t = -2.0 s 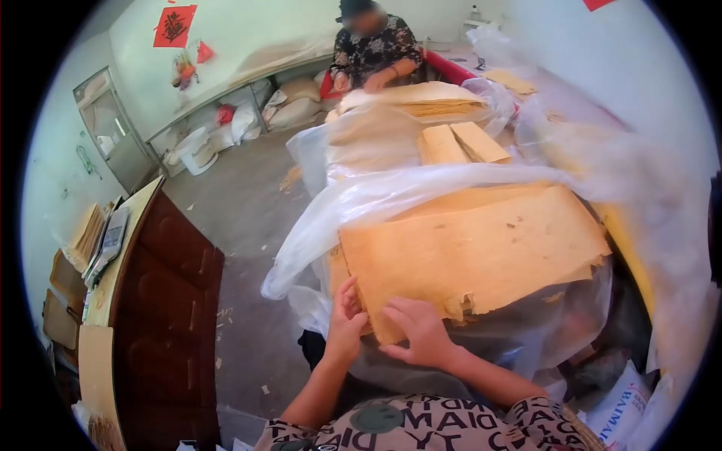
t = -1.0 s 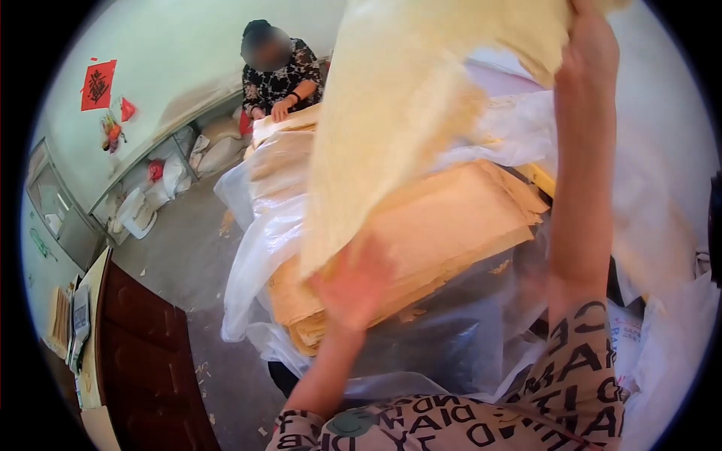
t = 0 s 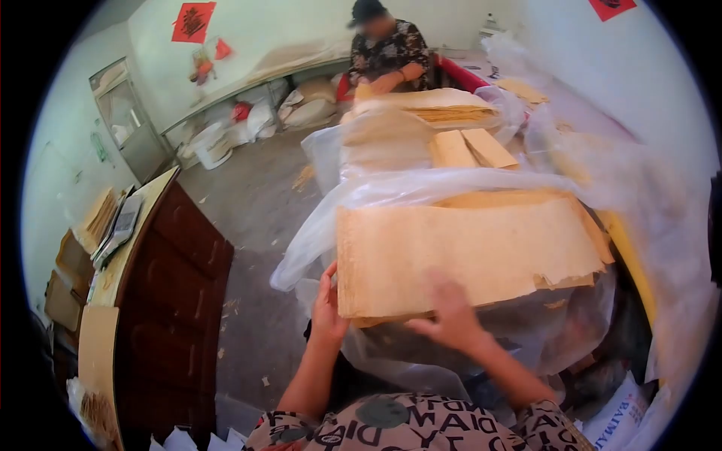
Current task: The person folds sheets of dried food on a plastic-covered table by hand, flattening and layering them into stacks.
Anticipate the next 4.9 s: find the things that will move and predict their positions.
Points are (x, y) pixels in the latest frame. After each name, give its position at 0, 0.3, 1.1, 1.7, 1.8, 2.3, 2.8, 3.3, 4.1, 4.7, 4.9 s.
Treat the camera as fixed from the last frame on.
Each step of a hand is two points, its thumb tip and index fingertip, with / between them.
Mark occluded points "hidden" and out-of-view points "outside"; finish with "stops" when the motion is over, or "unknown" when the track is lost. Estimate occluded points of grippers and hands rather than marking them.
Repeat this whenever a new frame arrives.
thin yellow tofu sheet: (457, 254) (473, 252) (534, 240) (495, 257) (501, 245) (483, 244) (470, 252) (458, 198) (528, 237) (544, 246) (537, 246)
yellow tofu sheet with dark spot: hidden hidden (494, 264) (471, 269) (481, 260) (434, 221) (393, 258) (390, 258) (424, 264) (444, 257) (434, 253)
left hand: (332, 276)/(340, 261) (364, 299)/(367, 274) (406, 254)/(415, 226) (466, 352)/(478, 315) (449, 313)/(462, 289) (381, 284)/(391, 270) (425, 287)/(413, 238) (424, 270)/(416, 242) (432, 270)/(434, 252) (481, 265)/(482, 238) (469, 259)/(470, 235)
right hand: (413, 321)/(424, 281) (367, 322)/(380, 281) (548, 246)/(547, 239) (546, 225)/(545, 215) (557, 219)/(556, 210) (533, 244)/(531, 236) (511, 238)/(511, 231) (463, 186)/(460, 187) (602, 222)/(604, 216) (509, 300)/(529, 272) (472, 304)/(491, 279)

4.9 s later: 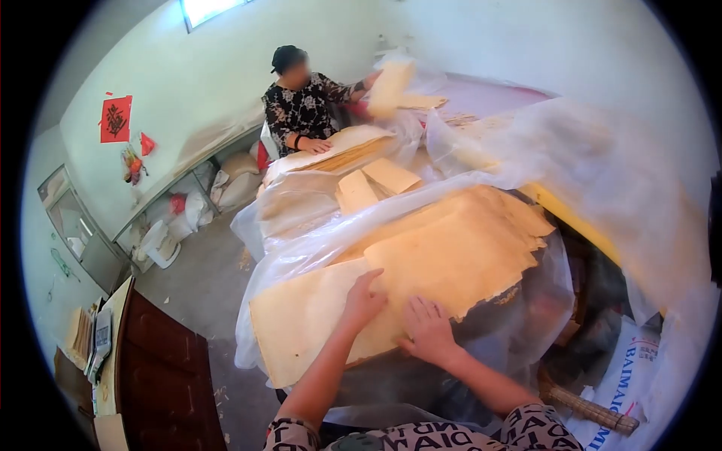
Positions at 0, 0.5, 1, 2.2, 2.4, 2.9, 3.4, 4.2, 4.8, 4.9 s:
thin yellow tofu sheet: (446, 259) (462, 236) (521, 145) (394, 299) (394, 305) (367, 311) (369, 313) (364, 307) stops
yellow tofu sheet with dark spot: (322, 310) (346, 308) (366, 302) (277, 314) stops
left hand: (385, 294)/(380, 271) (386, 293)/(387, 276) (401, 300)/(402, 281) (337, 334)/(338, 326) (337, 322)/(332, 318) (306, 313)/(305, 316) (347, 356)/(358, 328) (343, 296)/(340, 293) (354, 286)/(349, 285) (352, 285)/(346, 282)
right hand: (399, 336)/(408, 307) (499, 223)/(488, 221) (547, 104)/(533, 99) (455, 349)/(440, 329) (433, 352)/(444, 323) (408, 326)/(414, 324) (410, 333)/(414, 324) (399, 295)/(406, 291) (369, 308)/(364, 283) (362, 315)/(361, 287)

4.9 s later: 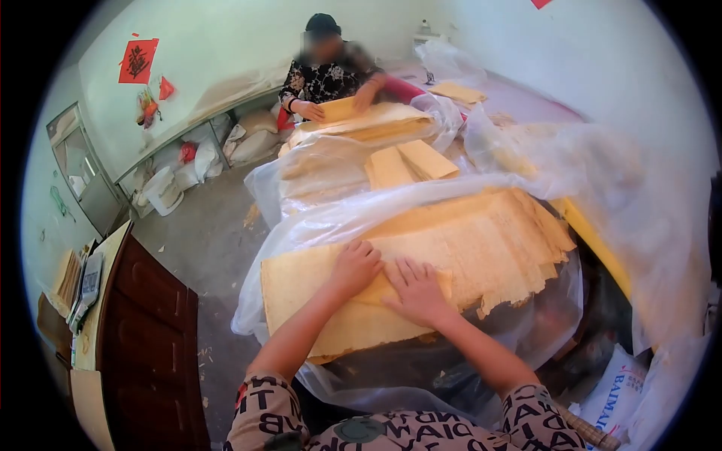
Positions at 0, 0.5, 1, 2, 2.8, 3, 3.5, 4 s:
thin yellow tofu sheet: (395, 286) (385, 274) (407, 157) (422, 159) stops
yellow tofu sheet with dark spot: (417, 250) (417, 250) (417, 250) (417, 250) (417, 250) (417, 250) (407, 287) (413, 259)
left hand: (380, 264)/(375, 260) (351, 248)/(349, 235) (311, 258)/(309, 251) unknown
right hand: (387, 297)/(392, 267) (425, 274)/(425, 268) (434, 163)/(440, 162) unknown

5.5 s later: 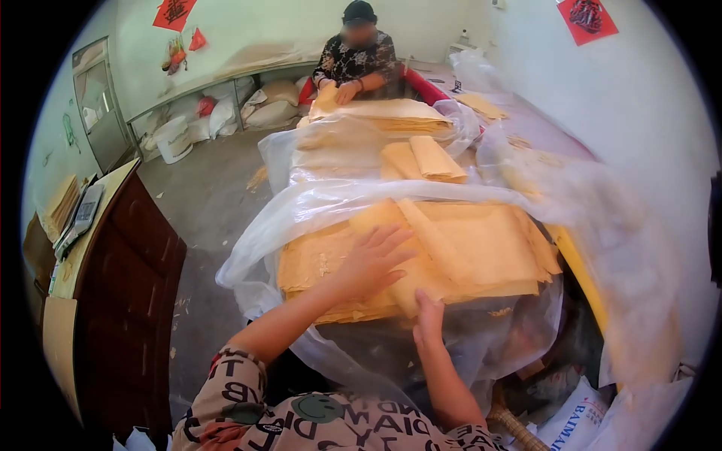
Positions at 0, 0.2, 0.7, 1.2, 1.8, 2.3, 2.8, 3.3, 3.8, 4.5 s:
yellow tofu sheet with dark spot: (415, 250) (407, 252) (410, 250) (405, 254) (403, 262) (395, 260) (399, 195) (432, 159) stops
thick bunch of yellow tofu sheets: (451, 248) (451, 248) (451, 248) (451, 248) (451, 248) (451, 248) (451, 248) (451, 248) (409, 241) (432, 265)
left hand: (399, 269)/(414, 242) (400, 275)/(408, 251) (375, 273)/(390, 250) (384, 238)/(381, 231) (382, 244)/(390, 231) (376, 241)/(378, 235) (320, 198)/(321, 198) (316, 283)/(307, 256) (325, 282)/(328, 259) (361, 300)/(373, 271)
right hand: (419, 290)/(421, 282) (415, 288)/(418, 280) (405, 303)/(410, 280) (457, 255)/(451, 260) (392, 266)/(404, 240) (420, 257)/(428, 241) (437, 206)/(436, 211) (382, 251)/(389, 229) (425, 292)/(430, 266) (495, 289)/(497, 265)

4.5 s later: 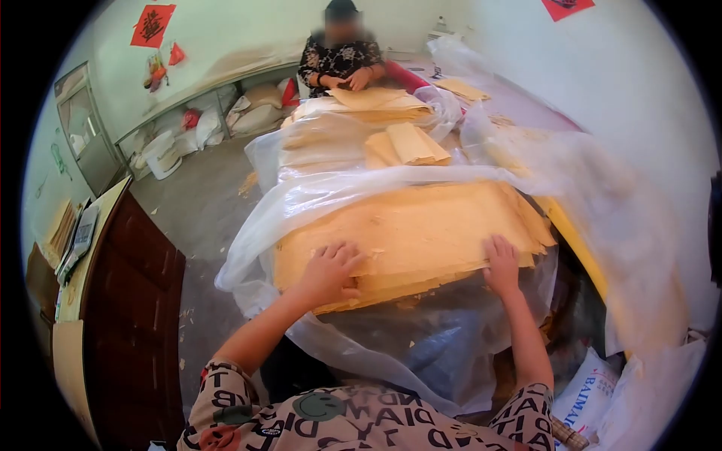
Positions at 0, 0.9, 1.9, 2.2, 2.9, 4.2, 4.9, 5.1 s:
thick bunch of yellow tofu sheets: (412, 239) (431, 224) (438, 214) (449, 204) (450, 194) (391, 229) (375, 243) (375, 243)
short pale yellow tofu sheet: hidden hidden hidden hidden (432, 202) (399, 227) (398, 233) (398, 236)
left hand: (355, 286)/(363, 256) (348, 263)/(360, 240) (359, 262)/(373, 231) (357, 231)/(369, 216) (348, 168)/(370, 159) (357, 264)/(366, 241) (360, 285)/(371, 263) (347, 276)/(358, 267)
right hand: (489, 265)/(488, 241) (498, 226)/(491, 215) (498, 207)/(493, 202) (505, 217)/(497, 208) (531, 213)/(529, 201) (452, 236)/(462, 217) (508, 236)/(506, 234) (492, 243)/(495, 236)

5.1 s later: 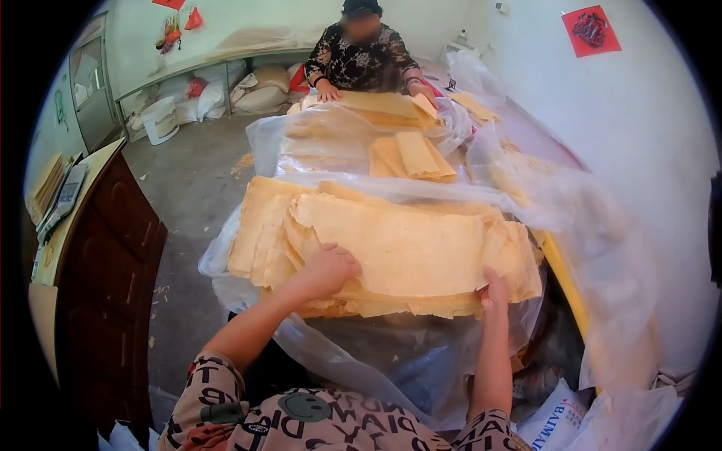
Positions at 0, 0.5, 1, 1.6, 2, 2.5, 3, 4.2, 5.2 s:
short pale yellow tofu sheet: (397, 248) (394, 249) (421, 261) (417, 255) (405, 253) (404, 258) (405, 259) (371, 266) (351, 137)
left hand: (341, 282)/(353, 275) (335, 248)/(325, 231) (385, 243)/(390, 224) (386, 294)/(405, 283) (377, 290)/(377, 277) (377, 282)/(381, 268) (376, 287)/(382, 273) (350, 272)/(352, 254) (288, 252)/(282, 231)
right hand: (487, 268)/(490, 261) (468, 288)/(474, 281) (477, 285)/(475, 279) (453, 280)/(470, 266) (391, 290)/(391, 265) (399, 263)/(405, 238) (426, 250)/(434, 229) (377, 269)/(377, 244) (376, 147)/(373, 148)

